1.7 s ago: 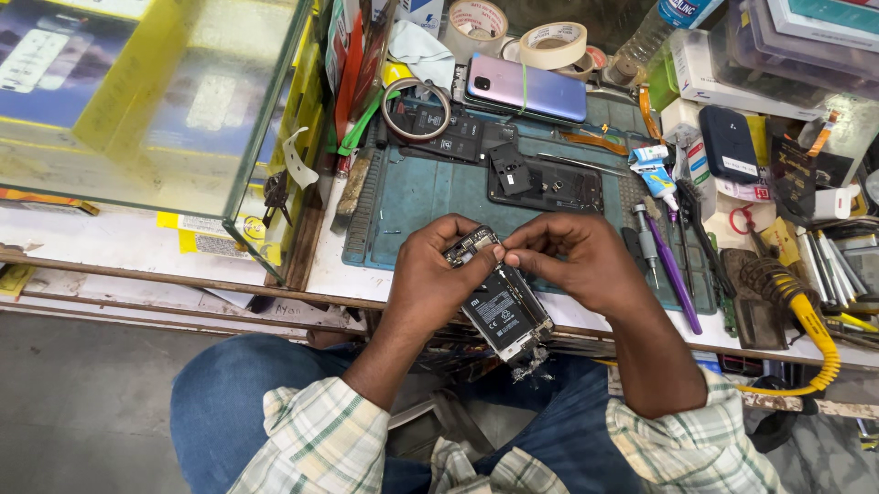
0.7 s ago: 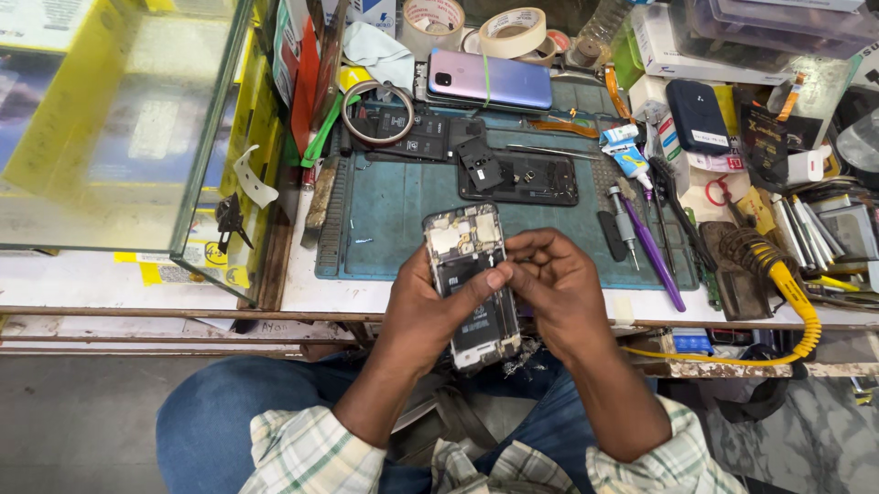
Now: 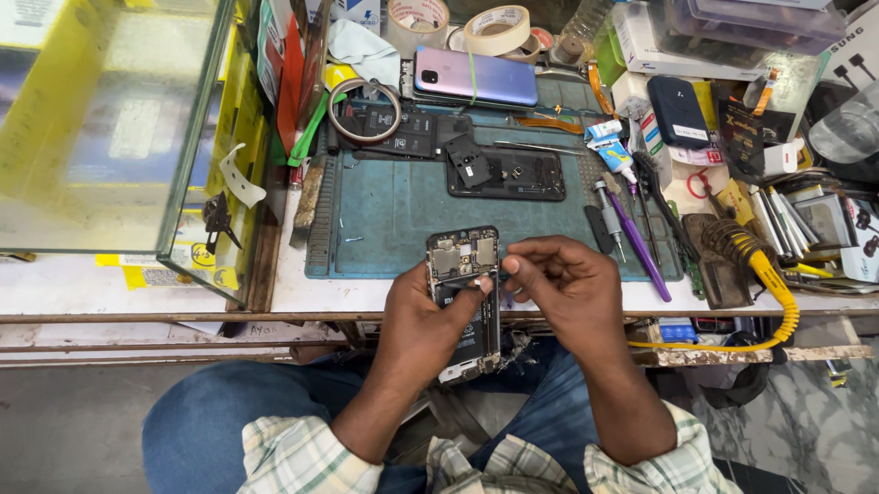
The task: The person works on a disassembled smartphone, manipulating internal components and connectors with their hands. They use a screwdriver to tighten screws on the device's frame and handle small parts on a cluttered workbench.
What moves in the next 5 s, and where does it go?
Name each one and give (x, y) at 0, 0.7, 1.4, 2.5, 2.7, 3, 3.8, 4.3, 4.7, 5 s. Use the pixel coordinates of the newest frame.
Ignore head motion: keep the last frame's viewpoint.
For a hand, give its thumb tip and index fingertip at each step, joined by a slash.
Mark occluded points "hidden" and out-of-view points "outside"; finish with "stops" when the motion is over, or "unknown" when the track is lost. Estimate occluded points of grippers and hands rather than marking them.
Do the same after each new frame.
opened smartphone with exposed battery: (464, 305) (464, 308) (464, 318) (464, 262) (469, 248) (463, 248) (470, 238) stops
left hand: (487, 284)/(486, 270) (481, 291)/(485, 276) (486, 298)/(487, 281) (498, 276)/(492, 214) (491, 266)/(487, 211) (485, 265)/(493, 216) (487, 255)/(508, 196) (503, 285)/(506, 256) (501, 289)/(511, 259) (505, 276)/(506, 261)
right hand: (512, 264)/(512, 250) (502, 265)/(502, 256) (516, 261)/(503, 258) (537, 245)/(528, 227) (540, 250)/(534, 236) (538, 257)/(535, 242) (533, 270)/(533, 252) (532, 273)/(528, 253) (537, 278)/(532, 257) (534, 269)/(531, 259)

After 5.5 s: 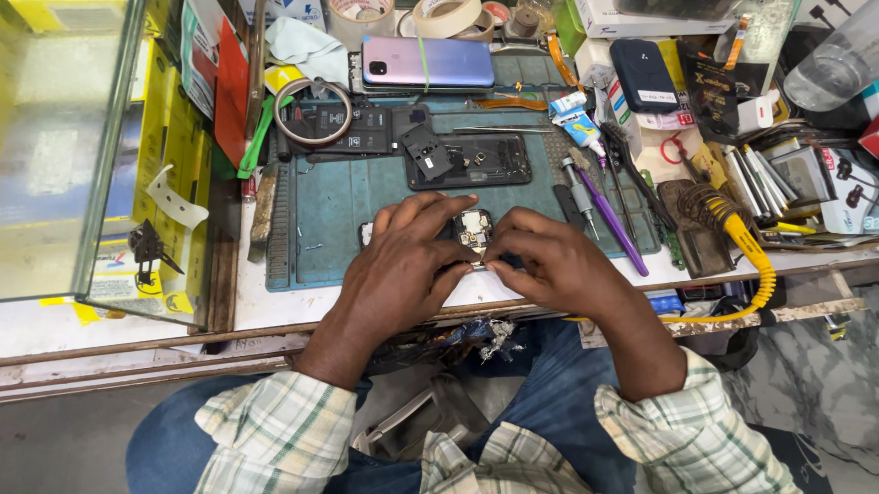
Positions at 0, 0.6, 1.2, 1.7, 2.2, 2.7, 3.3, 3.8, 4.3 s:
opened smartphone with exposed battery: (427, 246) (427, 244) (427, 243) (426, 240) (429, 237) (427, 233) stops
left hand: (468, 276)/(468, 261) (477, 279)/(473, 264) (470, 273)/(468, 258) (462, 278)/(469, 260) (461, 271)/(470, 257) (457, 275)/(470, 254) (454, 272)/(467, 251) (454, 264)/(463, 247) (470, 261)/(469, 233)
right hand: (492, 271)/(496, 259) (490, 263)/(494, 252) (494, 258)/(495, 247) (491, 257)/(492, 248) (507, 236)/(505, 234) (503, 241)/(498, 235) (509, 254)/(491, 241) (506, 251)/(488, 236) (512, 244)/(495, 226)

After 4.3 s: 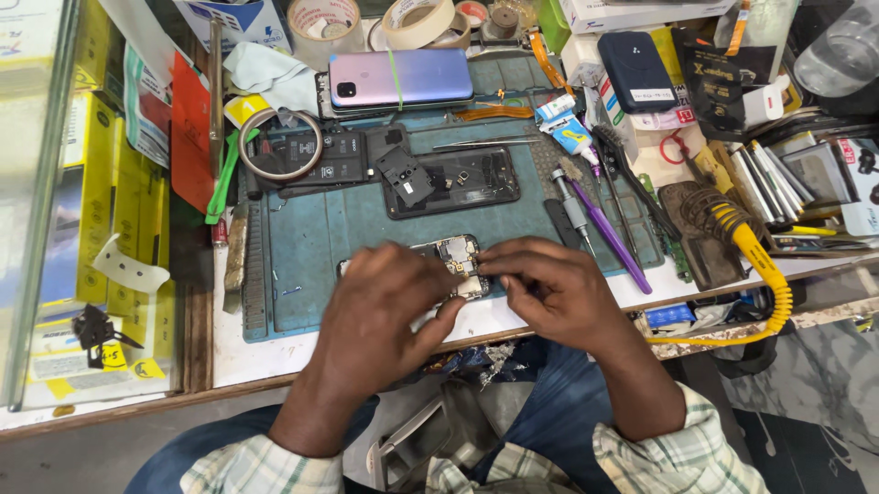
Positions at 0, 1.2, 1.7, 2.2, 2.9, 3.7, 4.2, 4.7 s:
left hand: (459, 309)/(456, 279) (466, 324)/(457, 310) (461, 320)/(462, 307) (457, 320)/(459, 303) (454, 314)/(462, 301) (450, 312)/(456, 304) (451, 313)/(456, 307) (459, 321)/(464, 306)
right hand: (506, 281)/(486, 264) (490, 303)/(492, 292) (487, 297)/(489, 290) (495, 292)/(488, 282) (491, 291)/(493, 274) (498, 302)/(486, 294) (496, 310)/(483, 298) (499, 309)/(484, 297)

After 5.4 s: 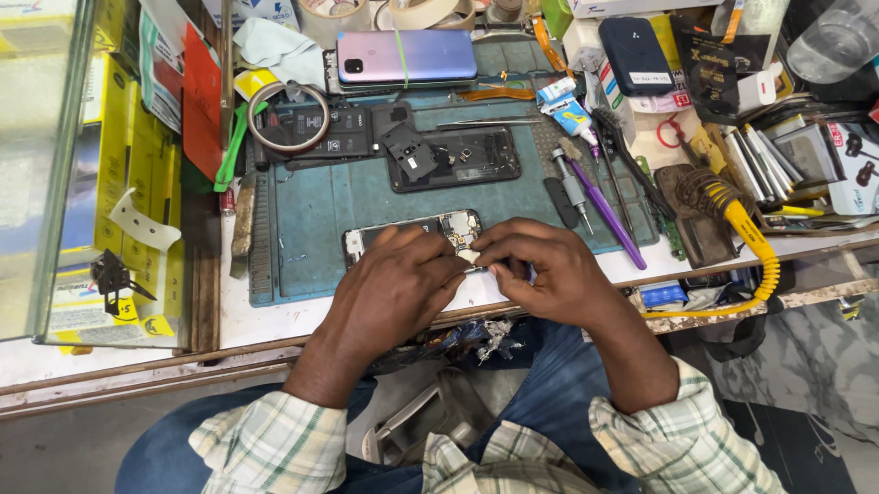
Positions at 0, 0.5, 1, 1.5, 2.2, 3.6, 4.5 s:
left hand: (457, 286)/(460, 270) (451, 291)/(452, 266) (457, 286)/(447, 276) (450, 285)/(447, 276) (448, 284)/(443, 275) (439, 295)/(437, 275) (411, 302)/(415, 281)
right hand: (495, 273)/(484, 261) (483, 281)/(480, 266) (481, 280)/(480, 266) (480, 281)/(476, 266) (481, 282)/(475, 268) (484, 280)/(472, 271) (494, 288)/(461, 276)

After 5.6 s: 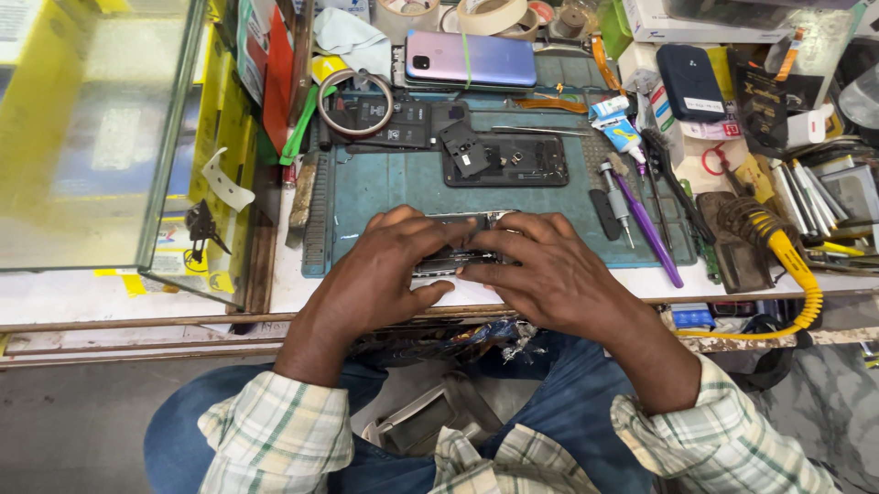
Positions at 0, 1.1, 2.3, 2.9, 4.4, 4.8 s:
opened smartphone with exposed battery: (444, 246) (458, 250) (461, 249) (458, 246) (467, 242) (470, 242)
left hand: (450, 293)/(472, 222) (414, 256)/(432, 193) (414, 278)/(424, 216) (414, 277)/(424, 217) (415, 268)/(428, 215) (439, 291)/(446, 217)
right hand: (495, 293)/(464, 270) (472, 295)/(446, 278) (475, 294)/(444, 279) (492, 280)/(470, 258) (545, 240)/(532, 222) (547, 239)/(535, 215)

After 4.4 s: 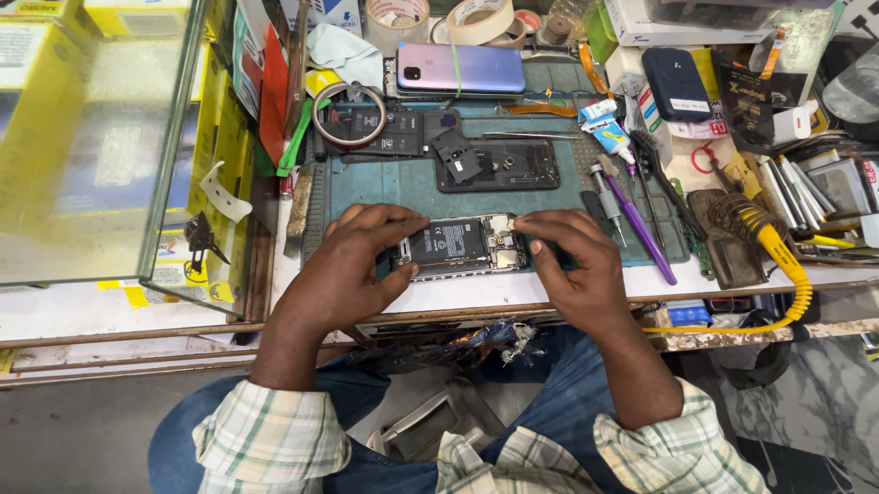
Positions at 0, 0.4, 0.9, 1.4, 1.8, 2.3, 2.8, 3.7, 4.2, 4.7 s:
opened smartphone with exposed battery: (460, 247) (463, 247) (469, 247) (528, 267) (507, 278) (492, 298) (487, 301) (497, 309) stops
left hand: (411, 274)/(422, 222) (434, 296)/(439, 223) (454, 291)/(450, 201) (530, 315)/(480, 224) (499, 310)/(451, 228) (500, 313)/(499, 287) (517, 323)/(491, 296) (517, 331)/(478, 313) (522, 336)/(476, 323) (520, 337)/(489, 304)
right hand: (536, 242)/(523, 225) (538, 241)/(525, 218) (564, 241)/(557, 233) (531, 292)/(523, 274) (522, 302)/(514, 285) (542, 294)/(519, 300) (527, 302)/(513, 301) (537, 304)/(529, 308) (542, 313)/(531, 309) (543, 307)/(533, 311)

